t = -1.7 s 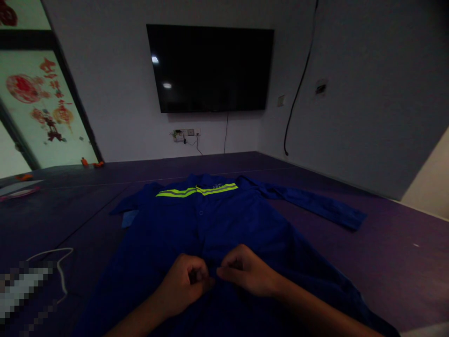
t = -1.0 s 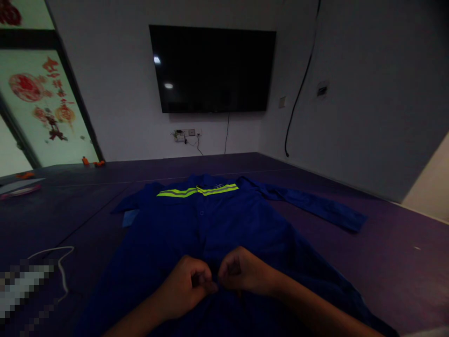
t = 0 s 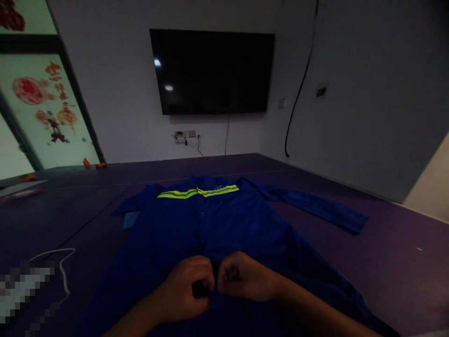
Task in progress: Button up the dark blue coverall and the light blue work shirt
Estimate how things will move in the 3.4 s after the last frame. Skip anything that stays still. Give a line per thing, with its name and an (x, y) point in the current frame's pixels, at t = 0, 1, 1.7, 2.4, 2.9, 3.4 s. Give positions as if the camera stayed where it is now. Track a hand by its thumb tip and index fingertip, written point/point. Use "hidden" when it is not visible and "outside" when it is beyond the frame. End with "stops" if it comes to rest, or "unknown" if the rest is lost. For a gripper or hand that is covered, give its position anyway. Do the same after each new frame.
dark blue coverall: (215, 246) (214, 248) (214, 248) (216, 249) (217, 250) (218, 227)
left hand: (206, 296)/(209, 295) (211, 299)/(207, 301) (207, 299)/(210, 299) (211, 300)/(211, 299) (210, 325)/(221, 319) (214, 242)/(210, 241)
right hand: (221, 295)/(219, 294) (224, 308)/(220, 292) (220, 312)/(218, 289) (220, 317)/(214, 288) (227, 323)/(209, 300) (238, 271)/(239, 281)

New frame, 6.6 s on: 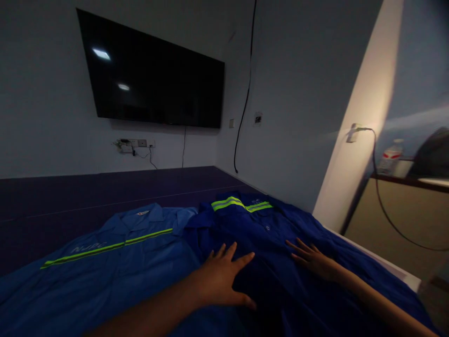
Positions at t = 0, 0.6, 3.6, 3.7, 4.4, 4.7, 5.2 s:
dark blue coverall: (288, 260) (273, 240) stops
light blue work shirt: (119, 276) (119, 276) (134, 269) (131, 265) (118, 298) (111, 324) (105, 335)
left hand: (257, 313)/(251, 254) outside/(272, 297) (72, 246)/(74, 247) (70, 240)/(71, 242) (117, 253)/(113, 244) (100, 286)/(96, 268) outside

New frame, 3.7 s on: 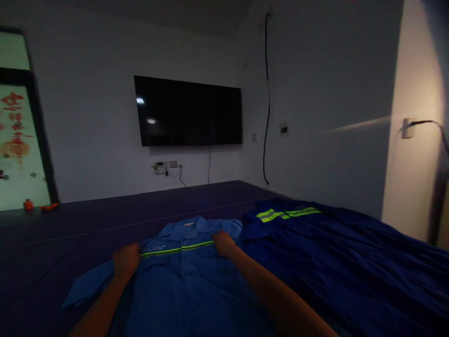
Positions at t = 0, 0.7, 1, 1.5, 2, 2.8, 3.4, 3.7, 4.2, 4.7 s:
light blue work shirt: (186, 281) (182, 315) outside outside outside outside (180, 304) (183, 311) (179, 313) (178, 315)
left hand: (138, 250)/(137, 253) (179, 264)/(171, 255) (173, 295)/(164, 278) outside outside (163, 263)/(168, 261) (175, 253)/(175, 254) (173, 251)/(176, 253) (172, 250)/(177, 249) (172, 249)/(177, 248)
right hand: (216, 242)/(212, 238) (180, 258)/(177, 261) (184, 279)/(182, 266) (198, 283)/(199, 279) unknown

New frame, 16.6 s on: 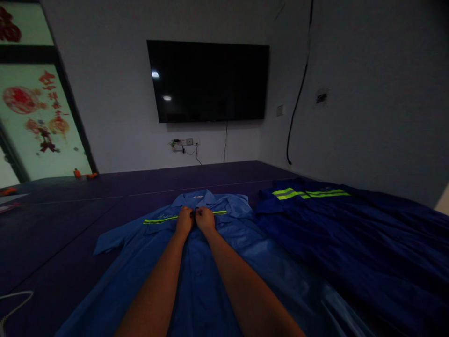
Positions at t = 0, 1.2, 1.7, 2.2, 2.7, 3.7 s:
light blue work shirt: (196, 262) (195, 262) (196, 263) (196, 274) stops
left hand: (192, 215)/(195, 215) (193, 212)/(196, 211) (193, 212)/(196, 215) (193, 230)/(194, 238) (190, 234)/(192, 240) (190, 234)/(194, 236)
right hand: (198, 214)/(195, 214) (199, 212)/(197, 213) (198, 219)/(194, 219) (198, 237)/(192, 236) (197, 238)/(193, 237) (198, 235)/(198, 235)

